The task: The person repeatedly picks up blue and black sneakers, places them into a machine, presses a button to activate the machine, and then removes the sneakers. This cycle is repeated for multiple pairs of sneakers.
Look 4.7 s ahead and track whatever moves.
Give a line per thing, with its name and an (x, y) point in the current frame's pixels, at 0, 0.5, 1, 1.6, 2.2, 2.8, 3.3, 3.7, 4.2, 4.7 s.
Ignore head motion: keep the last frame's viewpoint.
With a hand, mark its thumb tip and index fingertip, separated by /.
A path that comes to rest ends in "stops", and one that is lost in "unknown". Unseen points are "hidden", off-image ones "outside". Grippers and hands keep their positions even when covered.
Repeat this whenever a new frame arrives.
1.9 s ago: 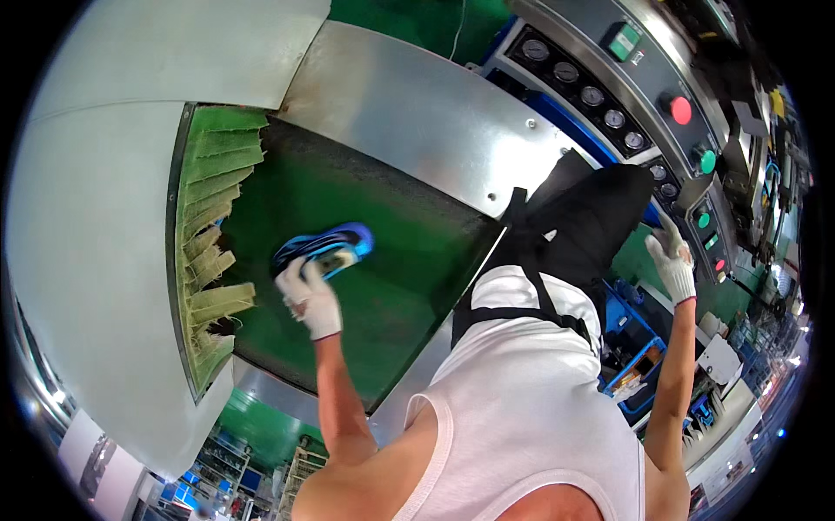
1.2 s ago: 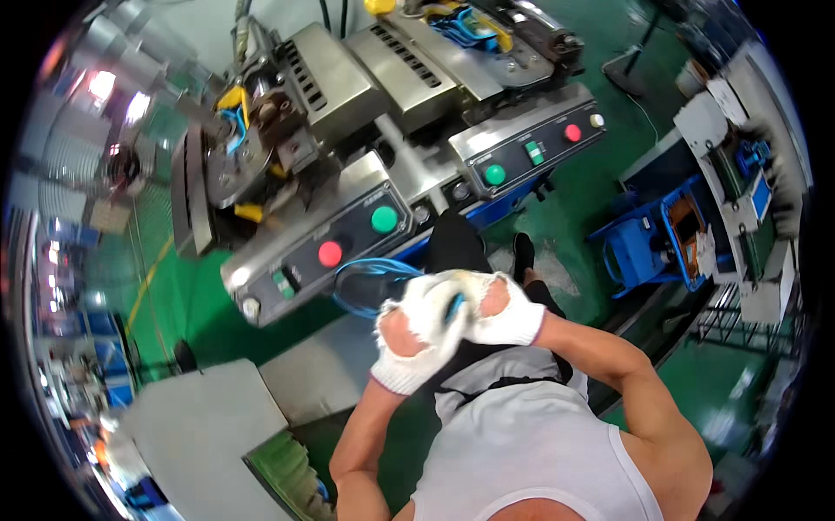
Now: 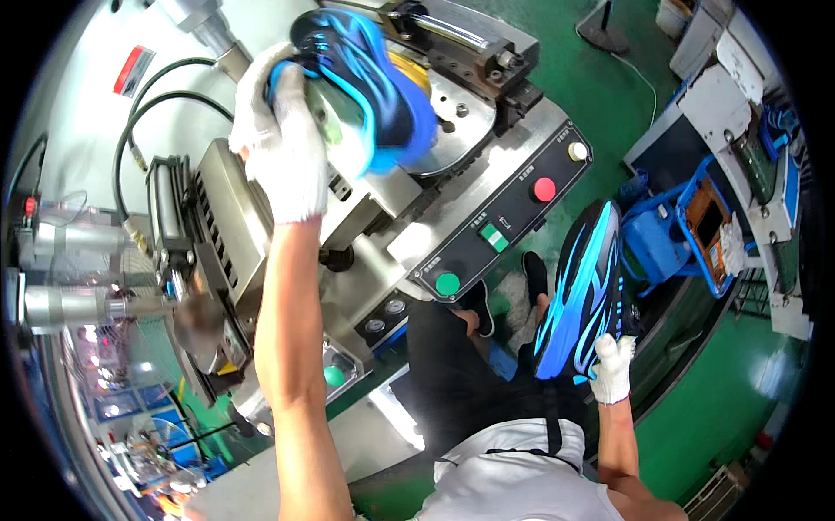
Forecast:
blue and black sneaker: (583, 297) (418, 64) (390, 82) (345, 64) stops
blue and black sneaker: (359, 94) (424, 404) (421, 383) (434, 402) (589, 392) hidden hidden hidden hidden hidden
left hand: (293, 70)/(290, 53) (436, 414)/(446, 401) (435, 424)/(455, 408) (449, 411)/(452, 400) (610, 401)/(627, 394) (588, 410)/(609, 388) (501, 402)/(498, 386) (383, 457)/(377, 455) (350, 519)/outside (371, 513)/outside
right hand: (598, 333)/(608, 331) (425, 59)/(464, 43) (370, 84)/(393, 60) (419, 294)/(410, 242) (544, 419)/(611, 369) (798, 274)/(802, 276) (784, 220)/(791, 227) (599, 295)/(613, 274) (596, 277)/(602, 247) (571, 277)/(574, 246)

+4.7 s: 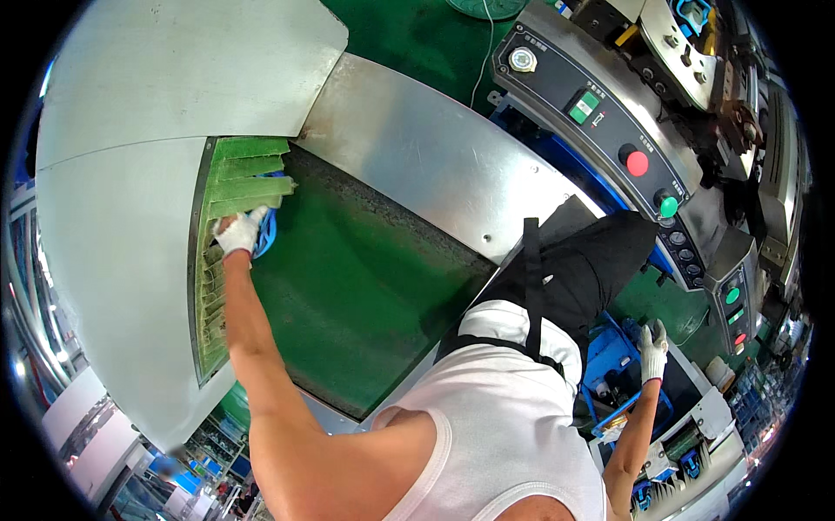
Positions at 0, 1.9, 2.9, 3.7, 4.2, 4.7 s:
blue and black sneaker: (691, 16) outside (422, 151) (418, 155) (427, 180) (619, 291)
blue and black sneaker: (262, 228) (653, 313) (710, 17) (679, 7) (716, 23) (716, 23)
left hand: (264, 209)/(242, 215) outside (414, 196)/(400, 166) (424, 189)/(408, 158) (429, 184)/(428, 175) (659, 293)/(660, 292)
right hand: (646, 327)/(657, 321) (610, 370)/(625, 337) unknown

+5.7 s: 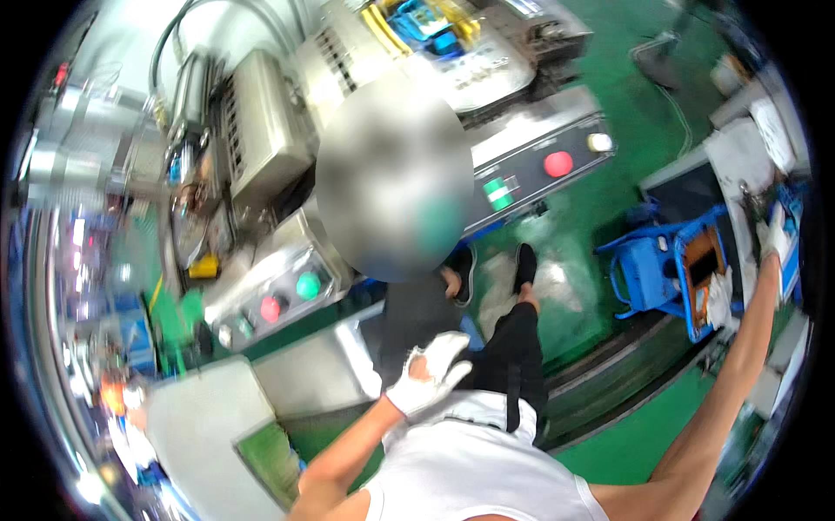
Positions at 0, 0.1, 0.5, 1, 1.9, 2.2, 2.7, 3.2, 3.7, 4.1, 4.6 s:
blue and black sneaker: (424, 26) (424, 26) (424, 26) (424, 26) (424, 26) (424, 26) (424, 26) (424, 26) (423, 37) (414, 28) (407, 279)
blue and black sneaker: hidden hidden (317, 514) outside (359, 504) (328, 476) (279, 462) (410, 361) (554, 292) (573, 296) (586, 207)
left hand: (465, 368)/(463, 342) (458, 367)/(454, 344) (334, 410)/(332, 406) (365, 512)/(365, 517) outside (349, 482)/(348, 483) (320, 436)/(314, 435) (357, 305)/(316, 256) (413, 16)/outside outside (374, 308)/(387, 300)
right hand: (771, 199)/(776, 210) (751, 202)/(759, 214) (574, 266)/(590, 249) (544, 240)/(532, 210) (546, 228)/(547, 195) (418, 292)/(397, 263) (352, 429)/(326, 403) (460, 370)/(470, 327) (539, 347)/(547, 328) (543, 343)/(550, 324) (585, 258)/(590, 245)

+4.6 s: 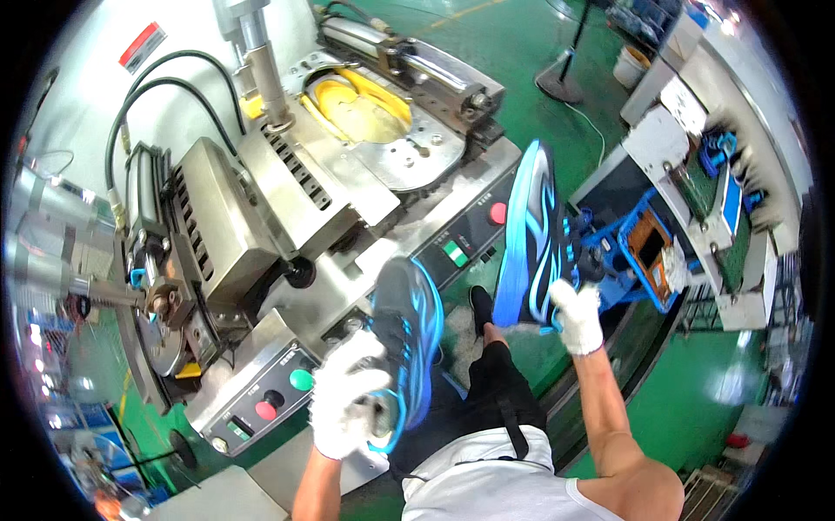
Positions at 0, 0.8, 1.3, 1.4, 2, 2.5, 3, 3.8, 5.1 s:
blue and black sneaker: (402, 349) (377, 394) (388, 406) (392, 409) (544, 400) (761, 336) (750, 220) (746, 271) hidden
blue and black sneaker: (538, 241) (365, 112) (341, 89) stops
left hand: (375, 384)/(387, 373) (383, 434)/(393, 420) (383, 426)/(393, 413) (389, 421)/(399, 408) (533, 390)/(557, 375) (606, 408)/(639, 392) (478, 410)/(483, 388) (348, 509)/(338, 508) outside
right hand: (546, 284)/(547, 271) (352, 118)/(373, 98) (382, 319)/(372, 266) (392, 317)/(381, 267) (503, 430)/(550, 370) (715, 327)/(725, 324) (732, 216)/(739, 234) (529, 336)/(532, 309) (438, 351)/(425, 324)

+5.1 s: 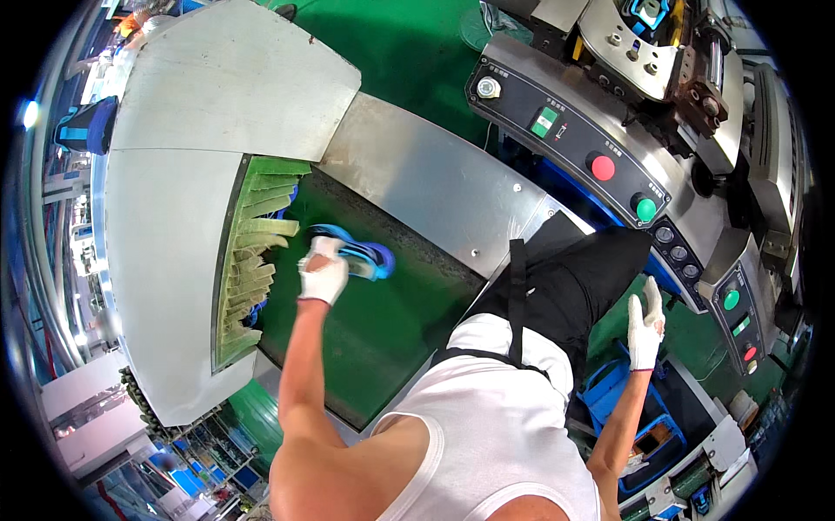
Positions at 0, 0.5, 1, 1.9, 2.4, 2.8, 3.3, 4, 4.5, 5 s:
blue and black sneaker: (646, 13) (646, 13) (646, 13) outside (417, 176) (424, 175) (419, 177) (485, 217) (657, 432) (704, 507)
blue and black sneaker: (350, 254) (433, 256) (609, 280) (663, 303) (702, 45) (657, 27) outside stops
left hand: (337, 258)/(338, 243) (423, 245)/(420, 235) (670, 106)/(699, 73) outside (407, 195)/(398, 167) (417, 216)/(406, 185) (422, 204)/(401, 170) (499, 190)/(495, 186) (671, 421)/(691, 423) (609, 381)/(635, 381)
right hand: (633, 300)/(650, 279) (480, 282)/(499, 233) (592, 321)/(596, 280) (638, 355)/(662, 318) (717, 68)/(714, 58) (649, 6)/(656, 10) (620, 13)/outside (541, 288)/(587, 224) (620, 417)/(644, 410) (697, 486)/(682, 493)

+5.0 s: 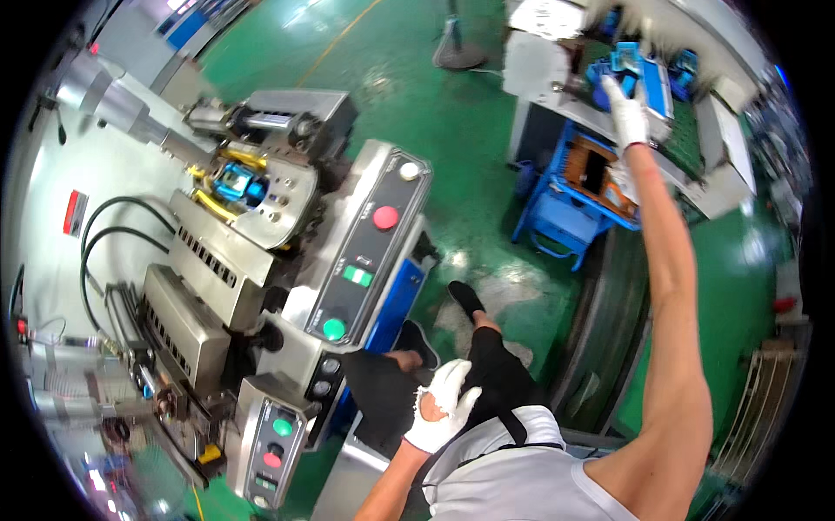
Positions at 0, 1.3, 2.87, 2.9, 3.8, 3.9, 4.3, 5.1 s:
blue and black sneaker: (618, 74) hidden (615, 45) stops
blue and black sneaker: (240, 182) hidden hidden hidden (242, 195) (232, 196) (213, 194) (373, 427)
blue and black sneaker: hidden outside outside outside (483, 322) (495, 320) (511, 311) (233, 180)
left hand: (475, 392)/(468, 365) outside outside outside (232, 188)/(223, 175) (225, 182)/(220, 173) (186, 194)/(177, 187) (385, 449)/(387, 439)
right hand: (604, 81)/(624, 88) (414, 326)/(399, 303) outside/(373, 510) outside/(369, 506) (512, 339)/(504, 322) (524, 341)/(521, 326) (537, 341)/(541, 334) (231, 172)/(253, 152)

